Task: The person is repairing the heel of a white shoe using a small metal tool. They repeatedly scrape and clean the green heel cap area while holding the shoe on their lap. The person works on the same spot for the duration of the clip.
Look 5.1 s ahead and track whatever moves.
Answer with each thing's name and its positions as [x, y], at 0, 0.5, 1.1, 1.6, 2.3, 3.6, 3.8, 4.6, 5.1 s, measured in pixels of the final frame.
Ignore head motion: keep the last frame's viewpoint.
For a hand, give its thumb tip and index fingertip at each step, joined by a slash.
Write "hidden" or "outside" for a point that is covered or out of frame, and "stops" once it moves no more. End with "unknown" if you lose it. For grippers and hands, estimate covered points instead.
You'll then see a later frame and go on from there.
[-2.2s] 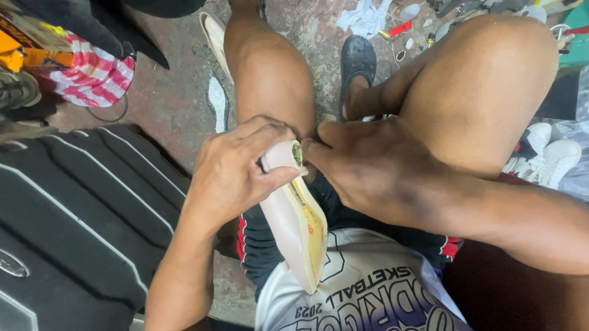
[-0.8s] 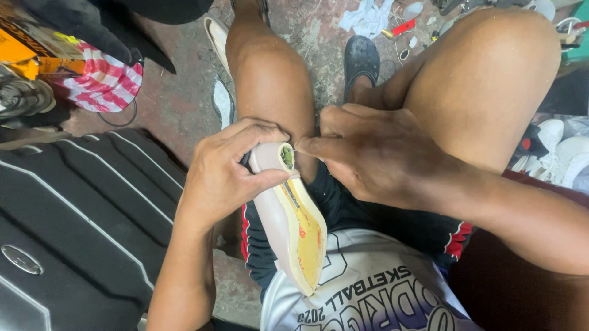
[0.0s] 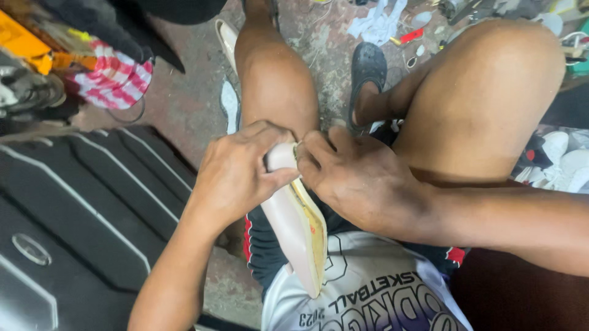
white pointed heeled shoe with yellow underside: [296, 219] [297, 216] [298, 217] [299, 217] [306, 218] [306, 220] [304, 223] [304, 231] [304, 231]
small metal awl with wooden handle: hidden [319, 147] [308, 153] hidden hidden hidden hidden hidden hidden
left hand: [296, 173]/[288, 139] [298, 172]/[288, 136] [298, 177]/[286, 137] [301, 173]/[288, 138] [298, 169]/[284, 138] [299, 171]/[288, 140] [303, 175]/[288, 141] [305, 174]/[295, 128] [298, 178]/[280, 158]
right hand: [327, 175]/[320, 150] [347, 172]/[327, 137] [331, 168]/[318, 149] [322, 167]/[312, 151] [320, 177]/[305, 134] [317, 163]/[330, 161] [326, 170]/[320, 163] [285, 158]/[295, 151] [272, 150]/[281, 147]

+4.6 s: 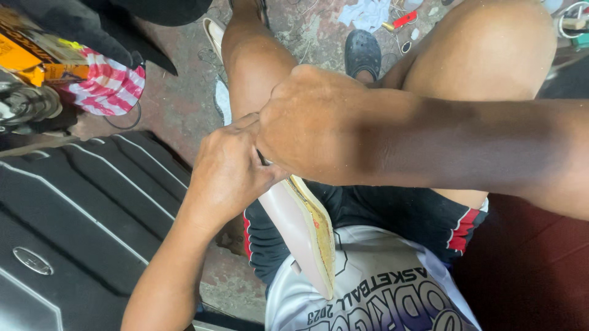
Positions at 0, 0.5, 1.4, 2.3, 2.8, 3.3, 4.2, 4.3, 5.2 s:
white pointed heeled shoe with yellow underside: [300, 223] [302, 224] [295, 213] [295, 213] [297, 211] [297, 214] [313, 199] [314, 199] [298, 191]
left hand: [298, 167]/[285, 122] [293, 172]/[274, 153] [289, 169]/[268, 133] [290, 167]/[271, 134] [283, 159]/[271, 125] [279, 149]/[269, 117] [293, 150]/[271, 125] [294, 149]/[272, 122] [282, 160]/[250, 130]
right hand: [276, 152]/[286, 144] [263, 145]/[272, 142] [308, 156]/[314, 143] [298, 156]/[299, 143] [308, 161]/[301, 141] [305, 165]/[307, 143] [318, 164]/[301, 126] [317, 162]/[300, 123] [323, 160]/[305, 133]

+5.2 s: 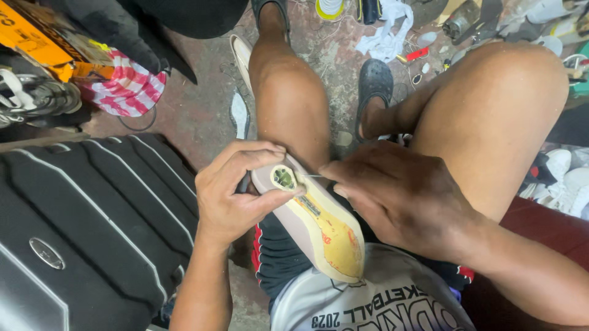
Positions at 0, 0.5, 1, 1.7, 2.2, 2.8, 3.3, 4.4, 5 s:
white pointed heeled shoe with yellow underside: [314, 217] [304, 215] [303, 221] [302, 221] [307, 228] [310, 229] [312, 228] [307, 224] [307, 221]
small metal awl with wooden handle: [316, 176] [301, 174] hidden hidden hidden [315, 168] [312, 165] [305, 171] hidden
left hand: [301, 186]/[275, 156] [297, 186]/[274, 153] [299, 193]/[283, 157] [299, 188]/[288, 155] [307, 193]/[292, 162] [309, 198]/[297, 164] [309, 197]/[298, 162] [304, 193]/[289, 162] [301, 187]/[289, 155]
right hand: [343, 191]/[330, 165] [331, 193]/[320, 178] [324, 193]/[309, 169] [314, 175]/[319, 173] [323, 167]/[328, 165] [329, 168]/[318, 169] [325, 166]/[300, 169] [334, 177]/[317, 169] [328, 190]/[322, 172]

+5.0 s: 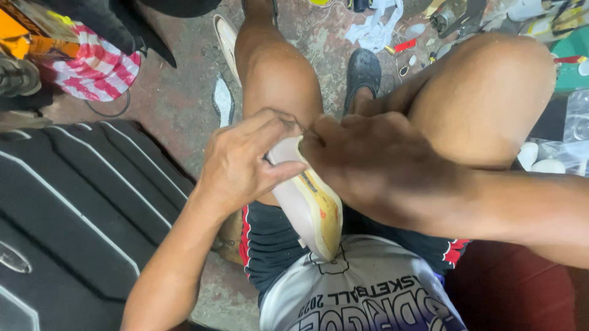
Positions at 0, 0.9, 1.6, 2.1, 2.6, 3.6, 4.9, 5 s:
white pointed heeled shoe with yellow underside: [310, 198] [311, 205] [311, 196] [303, 192] [296, 186] [297, 186] stops
small metal awl with wooden handle: hidden hidden [329, 140] [353, 143] [364, 164] [316, 160] hidden hidden
left hand: [303, 163]/[291, 130] [297, 150]/[298, 128] [304, 165]/[288, 131] [290, 165]/[271, 129] [282, 165]/[258, 131] [287, 159]/[265, 123] [295, 153]/[276, 121] [294, 152]/[274, 120]
right hand: [331, 166]/[325, 147] [325, 163]/[346, 156] [354, 158]/[337, 132] [371, 157]/[335, 119] [353, 173]/[347, 152] [321, 170]/[310, 145] [315, 167]/[306, 152] [313, 168]/[304, 150]

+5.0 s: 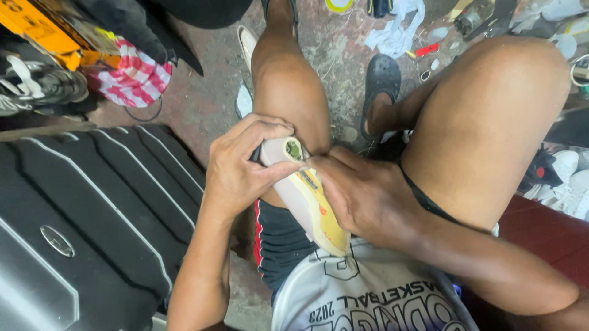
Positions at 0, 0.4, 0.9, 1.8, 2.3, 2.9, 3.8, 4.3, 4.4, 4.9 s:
white pointed heeled shoe with yellow underside: [309, 195] [309, 193] [307, 192] [310, 195] [306, 200] [299, 197] [309, 186] [309, 189] [308, 189] [304, 183]
small metal awl with wooden handle: hidden [306, 161] [307, 161] [331, 170] [324, 164] [357, 156] [336, 177] [368, 167] [375, 165] [414, 153]
left hand: [304, 162]/[286, 131] [303, 160]/[284, 127] [298, 158]/[283, 127] [300, 165]/[278, 132] [295, 169]/[273, 134] [281, 174]/[257, 142] [298, 161]/[277, 130] [301, 161]/[286, 129] [299, 157]/[286, 128] [280, 163]/[242, 140]
right hand: [321, 179]/[313, 161] [324, 182]/[314, 156] [325, 181]/[316, 155] [317, 169]/[313, 162] [309, 164]/[307, 160] [347, 156]/[333, 146] [330, 176]/[325, 165] [326, 178]/[321, 165] [328, 181]/[321, 169] [392, 155]/[399, 154]

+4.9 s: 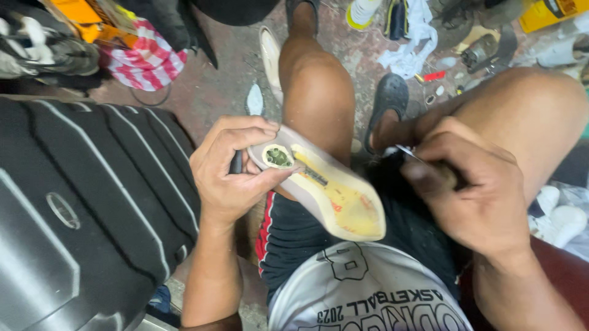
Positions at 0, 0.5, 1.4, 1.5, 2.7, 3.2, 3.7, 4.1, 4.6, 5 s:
white pointed heeled shoe with yellow underside: [320, 184] [336, 139] [387, 136] [392, 140] [370, 34] [343, 34] [345, 34] [347, 39] [361, 45] [373, 49]
small metal awl with wooden handle: [431, 165] [439, 152] [546, 95] [540, 85] [469, 188] [429, 186] [421, 180] [417, 180] [402, 145] [399, 148]
left hand: [298, 163]/[265, 135] [289, 135]/[235, 121] [255, 126]/[276, 115] [287, 120]/[327, 128] [388, 81]/[404, 31] [370, 89]/[371, 32] [370, 92]/[373, 35] [370, 96]/[377, 42] [378, 94]/[384, 56] [386, 102]/[391, 63]
right hand: [409, 166]/[416, 165] [429, 158]/[433, 134] [525, 81]/[522, 62] [529, 56]/[513, 46] [448, 187]/[443, 167] [421, 184]/[415, 161] [414, 179]/[405, 154] [411, 176]/[401, 151] [415, 175]/[408, 148] [410, 176]/[403, 150]

